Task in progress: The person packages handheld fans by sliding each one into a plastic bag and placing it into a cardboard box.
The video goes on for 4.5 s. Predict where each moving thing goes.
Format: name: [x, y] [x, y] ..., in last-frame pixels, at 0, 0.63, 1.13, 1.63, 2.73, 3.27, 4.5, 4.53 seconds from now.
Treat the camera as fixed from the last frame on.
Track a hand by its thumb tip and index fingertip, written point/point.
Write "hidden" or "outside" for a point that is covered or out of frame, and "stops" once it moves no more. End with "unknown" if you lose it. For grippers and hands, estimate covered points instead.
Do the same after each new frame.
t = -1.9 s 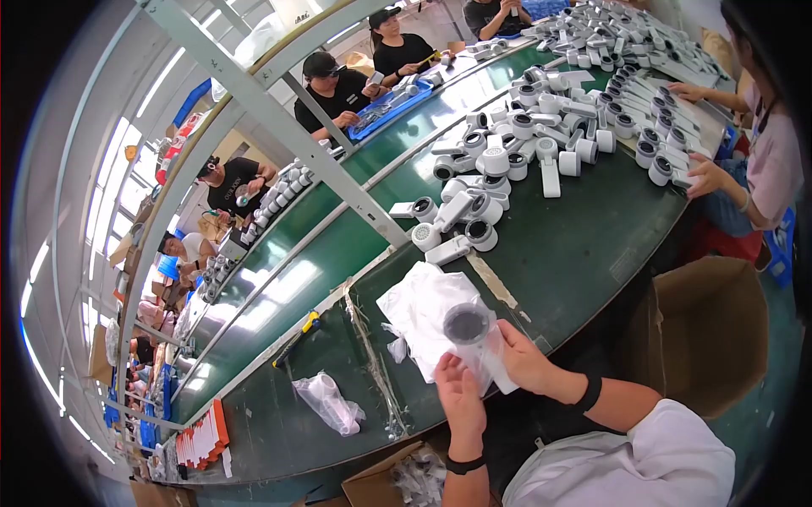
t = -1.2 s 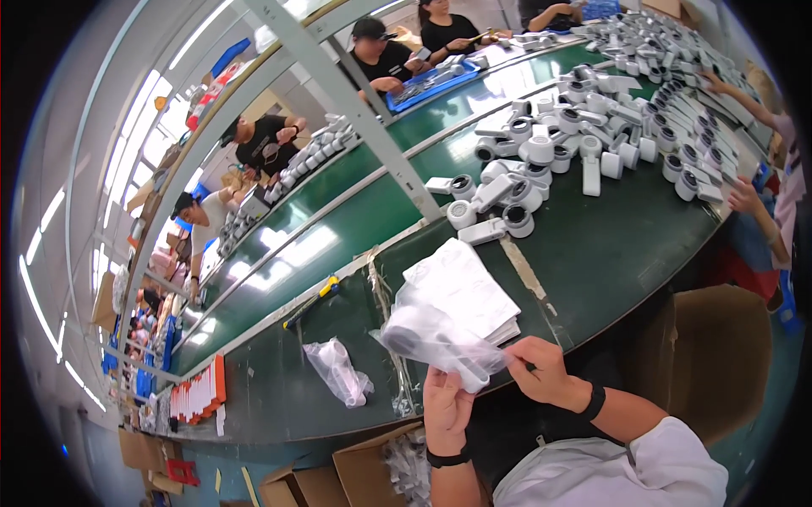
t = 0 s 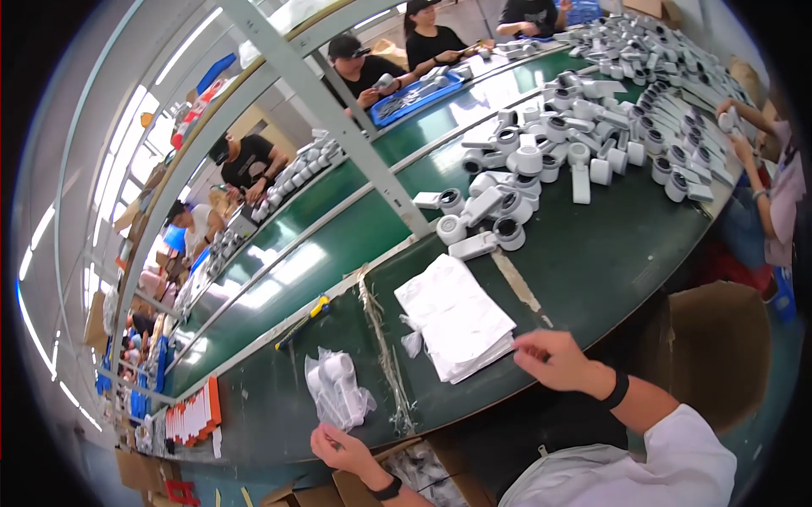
white handheld fan: [488, 241] [487, 239] [535, 240] [543, 307] [516, 316] [543, 314] [511, 342] [510, 341]
clear plastic bag: hidden hidden hidden [454, 315] [474, 336] [486, 343] [498, 329] [499, 328]
left hand: [325, 427]/[322, 425] [409, 384]/[411, 382] [479, 348]/[477, 341] [477, 343]/[472, 343] [478, 348]/[476, 338] [476, 347]/[472, 334] [511, 356]/[509, 349] [516, 360]/[514, 354]
right hand: [517, 358]/[515, 346] [470, 253]/[480, 233] [527, 263]/[528, 238] [545, 341]/[539, 307] [500, 356]/[515, 327] [528, 351]/[546, 320] [518, 359]/[512, 330] [517, 356]/[514, 327]

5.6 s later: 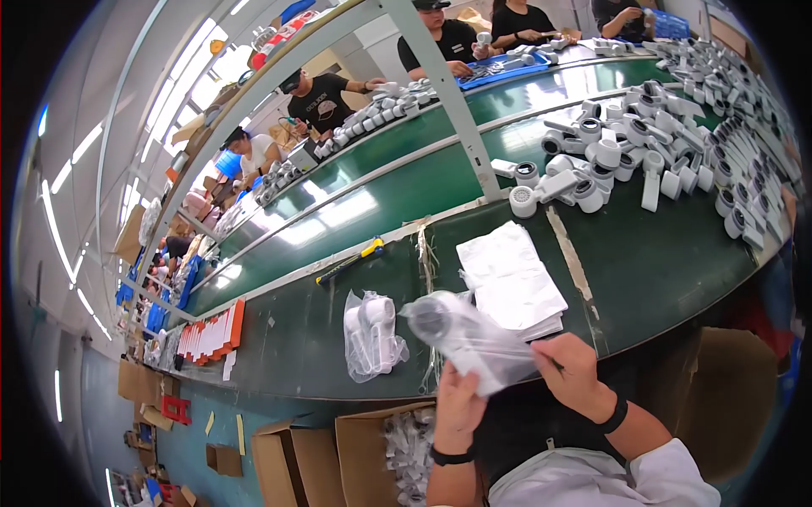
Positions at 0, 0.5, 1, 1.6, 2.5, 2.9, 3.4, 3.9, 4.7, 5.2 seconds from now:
white handheld fan: [461, 340] [332, 350] [348, 343] stops
white handheld fan: [540, 193] [540, 193] [540, 193] [537, 195] [595, 288] [587, 305] [558, 278] [571, 289] [603, 303] [604, 310]
clear plastic bag: [469, 342] [332, 350] [348, 343] stops
left hand: [472, 372]/[463, 345] [338, 366]/[323, 362] [427, 347]/[424, 342] [464, 349]/[466, 348] [532, 317]/[533, 309] [495, 291]/[485, 271] [481, 264]/[476, 260] [470, 254]/[467, 252] [534, 330]/[534, 318] [523, 321]/[520, 314]
right hand: [536, 355]/[538, 347] [548, 357]/[548, 353] [589, 290]/[589, 282] [551, 197]/[543, 178] [582, 313]/[581, 300] [570, 325]/[569, 318] [546, 306]/[560, 291] [556, 315]/[571, 297] [580, 321]/[582, 318] [581, 327]/[583, 322]

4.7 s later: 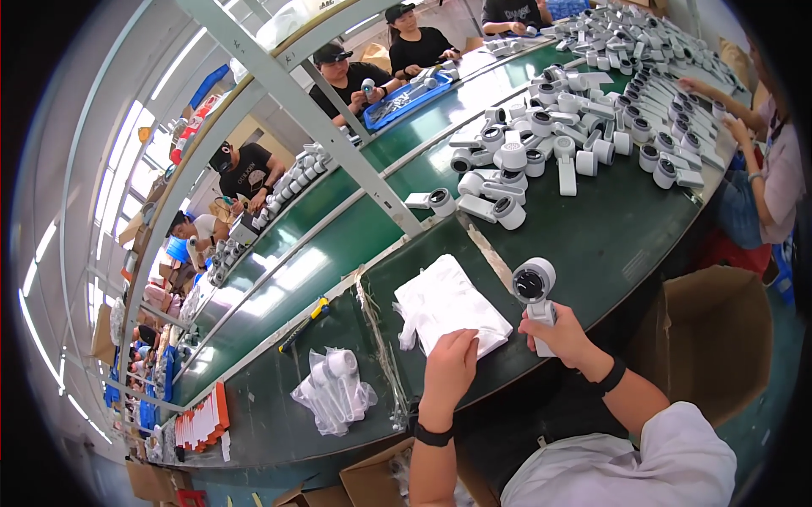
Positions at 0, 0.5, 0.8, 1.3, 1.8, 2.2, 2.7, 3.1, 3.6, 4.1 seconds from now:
white handheld fan: [538, 303] [543, 307] [535, 316] [522, 300] [525, 300] [534, 295] [548, 337] [519, 368] [520, 363] [511, 359]
clear plastic bag: hidden [454, 315] [452, 318] [462, 324] [467, 326] [468, 326] [475, 327] stops
left hand: [479, 347]/[475, 336] [468, 341]/[463, 336] [464, 336]/[462, 332] [467, 340]/[470, 334] [490, 345]/[488, 341] [458, 341]/[460, 336] [473, 330]/[474, 327] [485, 336]/[486, 331] [469, 337]/[470, 332] [476, 338]/[478, 336]
right hand: [522, 326]/[524, 321] [526, 330]/[528, 324] [517, 347]/[520, 337] [504, 334]/[507, 322] [506, 334]/[509, 322] [513, 326]/[518, 314] [551, 370]/[537, 336] [536, 378]/[511, 325] [537, 376]/[514, 324] [530, 372]/[501, 334]

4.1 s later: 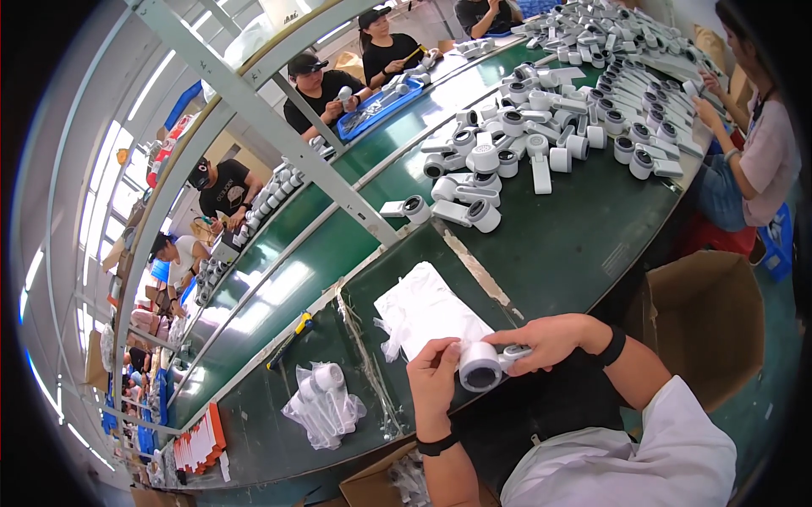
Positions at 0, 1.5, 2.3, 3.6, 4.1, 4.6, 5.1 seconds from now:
white handheld fan: [492, 364] [491, 311] [408, 360] [298, 425] stops
white handheld fan: [468, 214] [468, 214] [468, 214] [468, 214] [472, 216] [493, 227] [530, 257]
clear plastic bag: [459, 336] [487, 311] [411, 355] [298, 425] stops
left hand: [457, 344]/[459, 342] [508, 370]/[509, 360] [424, 384]/[419, 358] [391, 396]/[391, 392] [408, 387]/[411, 385] [401, 383]/[404, 381] [458, 350]/[451, 345]
right hand: [514, 374]/[482, 338] [490, 331]/[492, 291] [473, 348]/[473, 343] [489, 256]/[489, 246] [436, 226]/[456, 203] [463, 253]/[471, 252] [527, 311]/[523, 268]

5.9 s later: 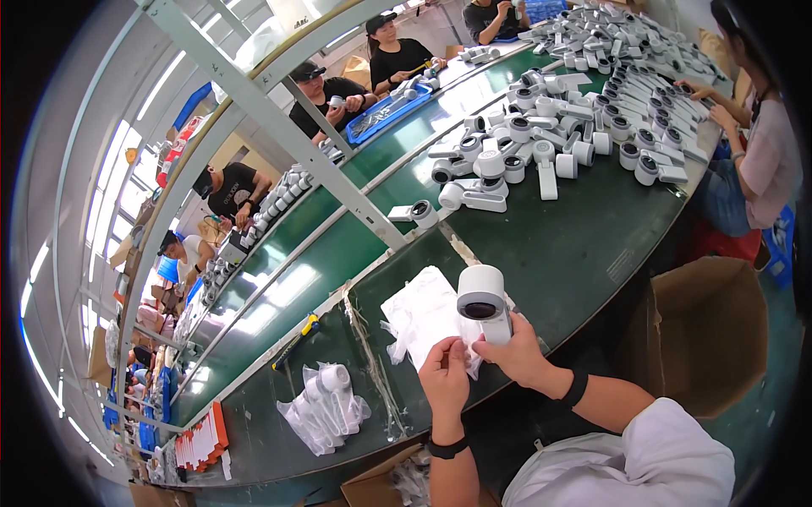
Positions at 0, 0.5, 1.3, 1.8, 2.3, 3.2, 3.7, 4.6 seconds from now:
white handheld fan: [488, 308] [514, 306] [498, 359] [495, 360] [478, 349] [434, 355] [283, 457] [291, 434]
clear plastic bag: [447, 332] [457, 336] [446, 334] [458, 337] [465, 336] [452, 350] [286, 453] [295, 434]
left hand: [455, 342]/[456, 340] [456, 343]/[452, 337] [451, 357]/[450, 348] [460, 356]/[457, 348] [483, 363]/[481, 356] [469, 384]/[455, 359] [309, 468]/[300, 468] [354, 410]/[318, 409]
right hand: [476, 345]/[484, 321] [512, 339]/[513, 316] [509, 360]/[502, 324] [506, 364]/[503, 332] [493, 362]/[491, 323] [493, 344]/[496, 344] [496, 377]/[494, 371] [500, 370]/[502, 368]

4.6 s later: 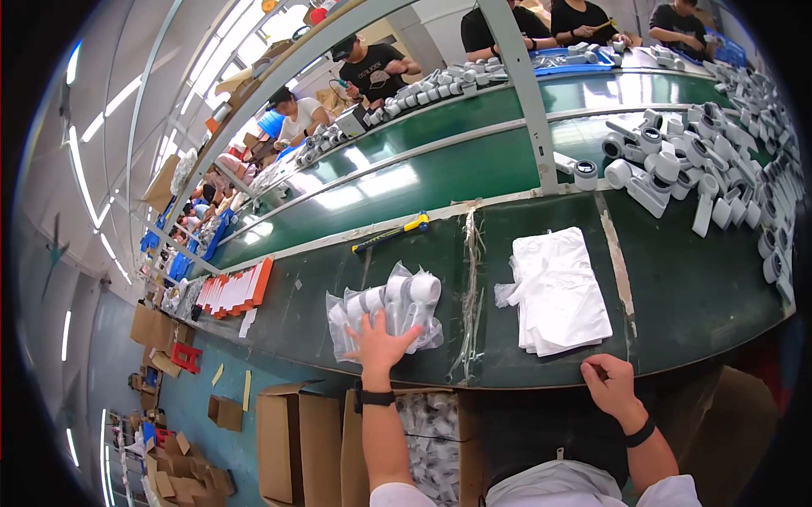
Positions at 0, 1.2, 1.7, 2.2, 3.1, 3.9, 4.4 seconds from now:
white handheld fan in clear bag: [420, 308] [417, 309] [396, 335] [369, 373] [409, 480] hidden hidden
white handheld fan in clear bag: [396, 305] [396, 300] [373, 320] [345, 358] [394, 480] hidden hidden
white handheld fan: [376, 312] [374, 312] [350, 333] [323, 370] [388, 493] hidden hidden
white handheld fan: [358, 318] [353, 317] [330, 343] [308, 376] hidden hidden hidden
white handheld fan: [341, 327] [339, 323] [322, 352] [303, 380] [385, 506] hidden hidden
clear plastic bag: [376, 312] [374, 312] [350, 333] [323, 370] [388, 493] hidden hidden
clear plastic bag: [358, 318] [353, 317] [330, 343] [308, 376] hidden hidden hidden
clear plastic bag: [341, 327] [339, 323] [322, 352] [303, 380] [385, 506] hidden hidden
left hand: [420, 330]/[381, 312] [407, 333]/[382, 322] [385, 357]/[362, 347] [361, 388]/[337, 383] [415, 492]/[401, 497] [404, 503]/[401, 506] [426, 361]/[423, 352]
right hand: [585, 366]/[587, 365] [593, 363]/[595, 361] [599, 360]/[600, 360] [604, 354]/[604, 354] [648, 339]/[647, 337] [638, 342]/[637, 341] [599, 374]/[604, 360]

